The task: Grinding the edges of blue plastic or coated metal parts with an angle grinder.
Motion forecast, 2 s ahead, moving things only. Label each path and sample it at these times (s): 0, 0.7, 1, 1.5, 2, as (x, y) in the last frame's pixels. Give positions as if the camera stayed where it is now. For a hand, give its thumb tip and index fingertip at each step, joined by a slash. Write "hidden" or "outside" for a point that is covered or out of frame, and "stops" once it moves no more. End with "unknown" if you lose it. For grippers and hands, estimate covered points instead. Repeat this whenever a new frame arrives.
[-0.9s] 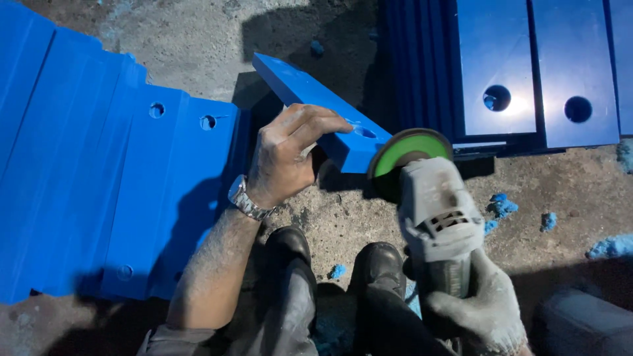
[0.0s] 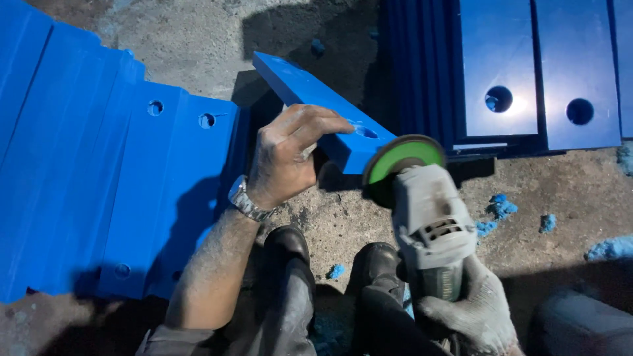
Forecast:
blue plate with two holes: (322, 107) (294, 158) (282, 165) (293, 165) (253, 192)
angle grinder with green disc: (428, 225) (474, 233) (402, 218) (403, 228) (409, 231)
left hand: (350, 151)/(347, 128) (299, 234)/(303, 233) (263, 242)/(277, 239) (323, 184)/(279, 151) (269, 229)/(238, 193)
right hand: (429, 309)/(440, 260) (460, 307)/(459, 280) (408, 275)/(412, 243) (405, 271)/(409, 251) (408, 269)/(412, 262)

